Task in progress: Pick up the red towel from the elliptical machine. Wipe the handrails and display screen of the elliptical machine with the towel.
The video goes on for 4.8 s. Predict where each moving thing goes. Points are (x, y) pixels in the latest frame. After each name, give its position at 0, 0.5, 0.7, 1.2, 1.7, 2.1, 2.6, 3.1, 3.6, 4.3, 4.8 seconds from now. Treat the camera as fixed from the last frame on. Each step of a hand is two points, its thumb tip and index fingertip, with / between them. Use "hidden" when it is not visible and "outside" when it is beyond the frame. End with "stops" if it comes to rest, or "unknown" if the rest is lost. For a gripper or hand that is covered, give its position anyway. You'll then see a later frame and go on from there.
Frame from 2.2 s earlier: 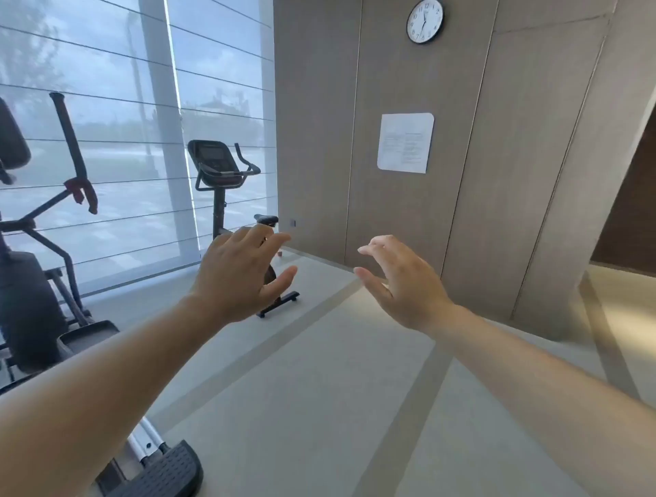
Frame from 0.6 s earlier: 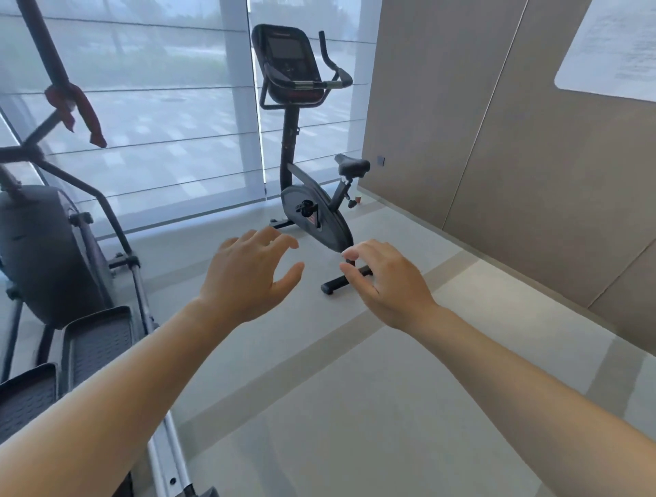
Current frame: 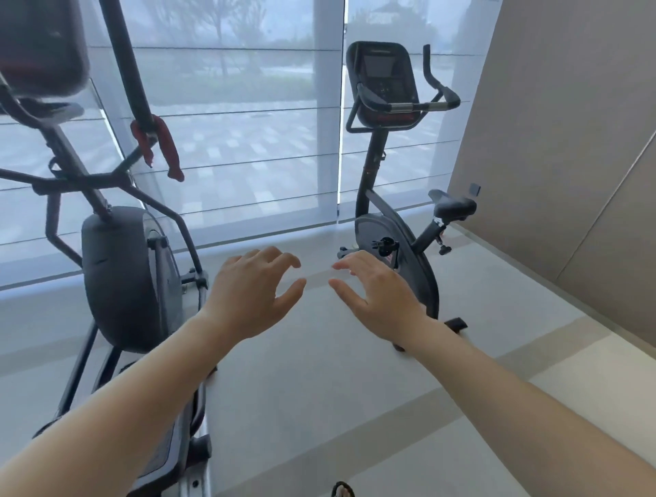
red towel: (161, 142) (161, 142) (161, 142) (161, 142) (161, 142) (164, 145) (206, 144) (291, 164) (353, 170) (350, 133) (348, 99)
left hand: (305, 279)/(296, 267) (267, 180)/(260, 185) (241, 167)/(234, 172) (173, 125)/(167, 127) (152, 121)/(147, 117) (149, 124)/(144, 120) (176, 132)/(174, 132) (274, 140)/(275, 135) (340, 144)/(341, 141) (339, 118)/(342, 115) (338, 95)/(341, 92)
right hand: (332, 278)/(332, 267) (290, 182)/(290, 180) (261, 167)/(261, 166) (197, 134)/(197, 130) (171, 132)/(167, 121) (160, 133)/(152, 119) (214, 128)/(210, 122) (297, 140)/(292, 133) (361, 152)/(353, 144) (355, 116)/(352, 109) (354, 83)/(352, 78)

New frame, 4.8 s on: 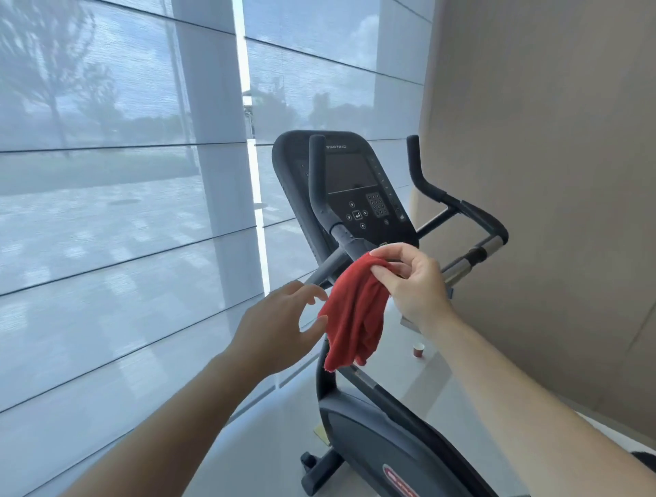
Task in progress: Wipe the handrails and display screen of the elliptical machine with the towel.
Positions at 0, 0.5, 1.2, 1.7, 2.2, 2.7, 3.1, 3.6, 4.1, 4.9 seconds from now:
red towel: (356, 310) (349, 256) (335, 251) (334, 248) (336, 249) (336, 243) (336, 243) (318, 223) stops
left hand: (328, 315)/(332, 296) (330, 245)/(332, 234) (321, 246)/(332, 230) (305, 248)/(321, 218) (310, 248)/(324, 213) (311, 252)/(327, 219) (299, 233)/(316, 208) (300, 203)/(311, 169) (303, 211)/(312, 172) (298, 211)/(306, 172)
right hand: (371, 267)/(369, 258) (363, 215)/(359, 212) (329, 245)/(342, 221) (336, 237)/(345, 220) (340, 235)/(340, 224) (338, 243)/(340, 230) (343, 232)/(344, 220) (319, 222)/(327, 207) (323, 223)/(326, 208) (321, 210)/(323, 201)

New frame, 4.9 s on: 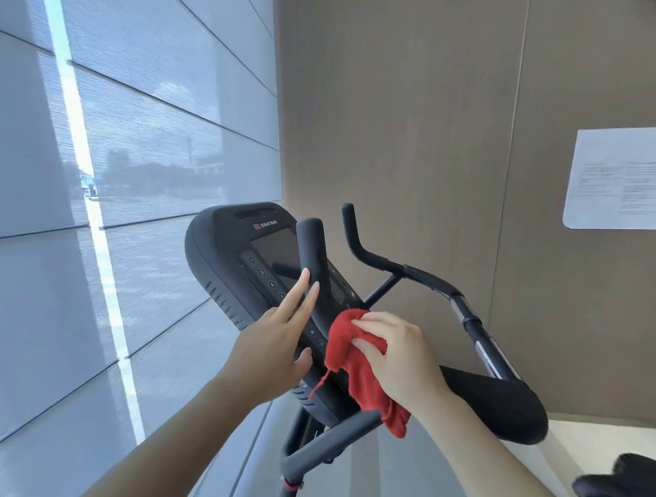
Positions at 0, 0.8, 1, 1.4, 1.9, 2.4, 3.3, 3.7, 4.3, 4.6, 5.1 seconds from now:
red towel: (357, 361) (316, 300) (332, 305) (320, 292) (296, 269) (321, 305) (299, 280) (298, 302) (325, 339) (327, 341) (378, 310)
left hand: (311, 347)/(319, 279) (263, 268)/(306, 215) (260, 273)/(306, 216) (261, 271)/(304, 215) (241, 282)/(264, 229) (252, 282)/(268, 227) (264, 251)/(293, 205) (262, 250)/(299, 216) (282, 260)/(298, 213) (302, 269)/(294, 217) (306, 284)/(299, 233)
right hand: (355, 336)/(348, 319) (322, 289)/(320, 263) (336, 278)/(334, 254) (321, 277)/(321, 256) (301, 252)/(301, 231) (327, 280)/(323, 261) (309, 256)/(312, 234) (305, 293)/(310, 270) (334, 319)/(336, 294) (327, 323)/(331, 297) (370, 266)/(364, 250)

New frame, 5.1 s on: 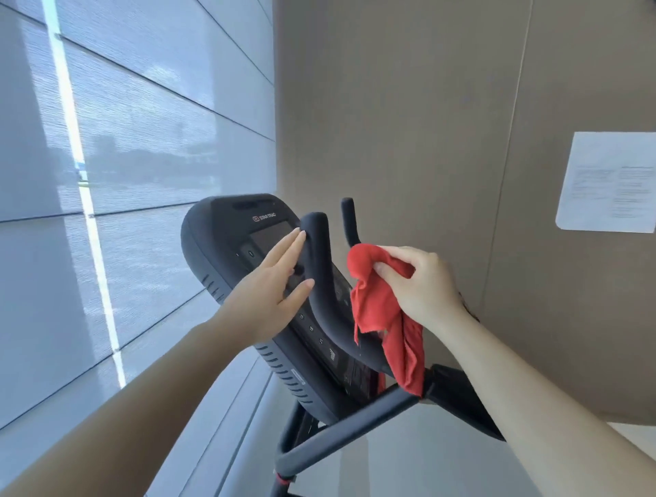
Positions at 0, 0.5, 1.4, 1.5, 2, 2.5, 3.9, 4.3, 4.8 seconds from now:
red towel: (383, 309) (347, 291) (347, 303) (357, 313) (364, 314) (337, 260) (326, 288) (322, 272) (309, 246)
left hand: (310, 281)/(304, 228) (301, 260)/(308, 210) (356, 289)/(336, 257) (357, 293)/(335, 254) (354, 284)/(330, 240) (336, 269)/(345, 221) (307, 277)/(301, 226) (308, 261)/(307, 209) (275, 268)/(276, 207)
right hand: (376, 264)/(370, 247) (334, 257)/(330, 236) (348, 289)/(333, 272) (350, 287)/(336, 274) (351, 286)/(340, 272) (343, 241)/(327, 216) (333, 302)/(322, 246) (323, 280)/(319, 229) (320, 246)/(312, 206)

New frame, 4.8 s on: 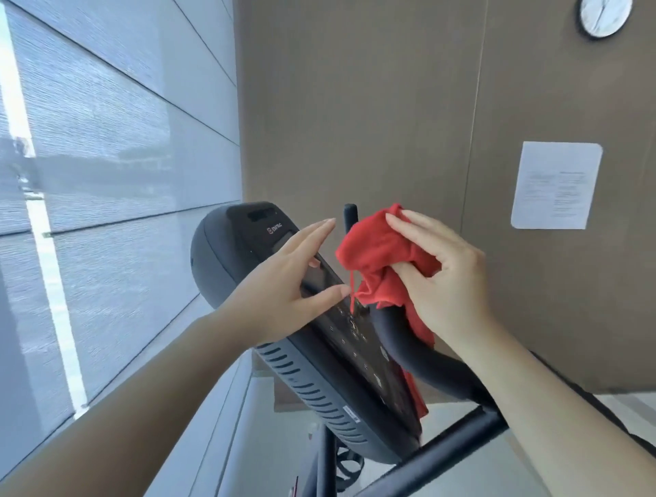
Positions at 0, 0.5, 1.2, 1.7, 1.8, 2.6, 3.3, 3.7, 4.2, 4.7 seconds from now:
red towel: (382, 261) (370, 269) (370, 284) (378, 311) (382, 313) (404, 266) (473, 358) (461, 373) (477, 399) (467, 403)
left hand: (354, 291)/(339, 216) (328, 309)/(338, 233) (357, 318)/(360, 241) (364, 347)/(368, 269) (366, 350)/(370, 273) (411, 308)/(396, 235) (401, 355)/(424, 286) (496, 384)/(471, 334) (443, 334)/(422, 283) (400, 339)/(400, 269)
right hand: (393, 261)/(387, 214) (371, 285)/(370, 236) (378, 285)/(369, 247) (390, 311)/(381, 272) (389, 312)/(381, 277) (407, 253)/(396, 224) (476, 335)/(453, 332) (465, 365)/(431, 324) (473, 378)/(439, 336) (470, 392)/(455, 348)

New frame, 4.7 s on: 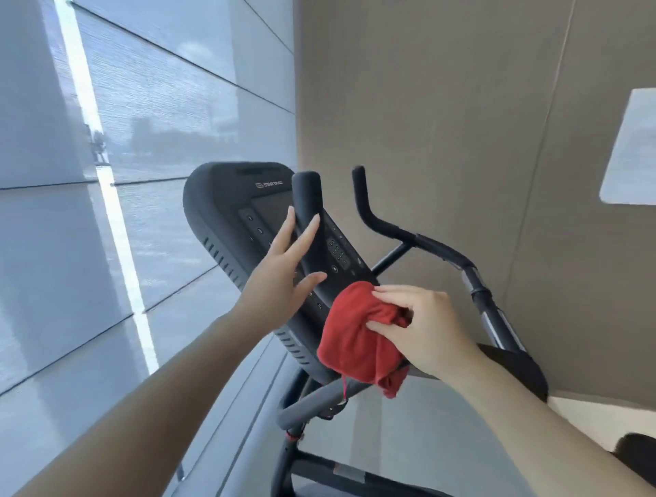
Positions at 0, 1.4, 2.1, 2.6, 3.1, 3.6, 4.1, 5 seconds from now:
red towel: (361, 334) (402, 322) (388, 363) (389, 364) (398, 363) (315, 301) (305, 270) (405, 341)
left hand: (320, 276)/(317, 215) (322, 278)/(323, 238) (329, 298)/(337, 281) (342, 313)/(353, 287) (343, 311)/(352, 286) (293, 230)/(301, 185) (287, 218)/(300, 170) (320, 285)/(329, 241)
right hand: (364, 325)/(365, 289) (413, 297)/(399, 278) (385, 343)/(389, 320) (391, 350)/(396, 314) (403, 337)/(390, 329) (316, 277)/(323, 255) (314, 240)/(315, 224) (415, 311)/(412, 292)

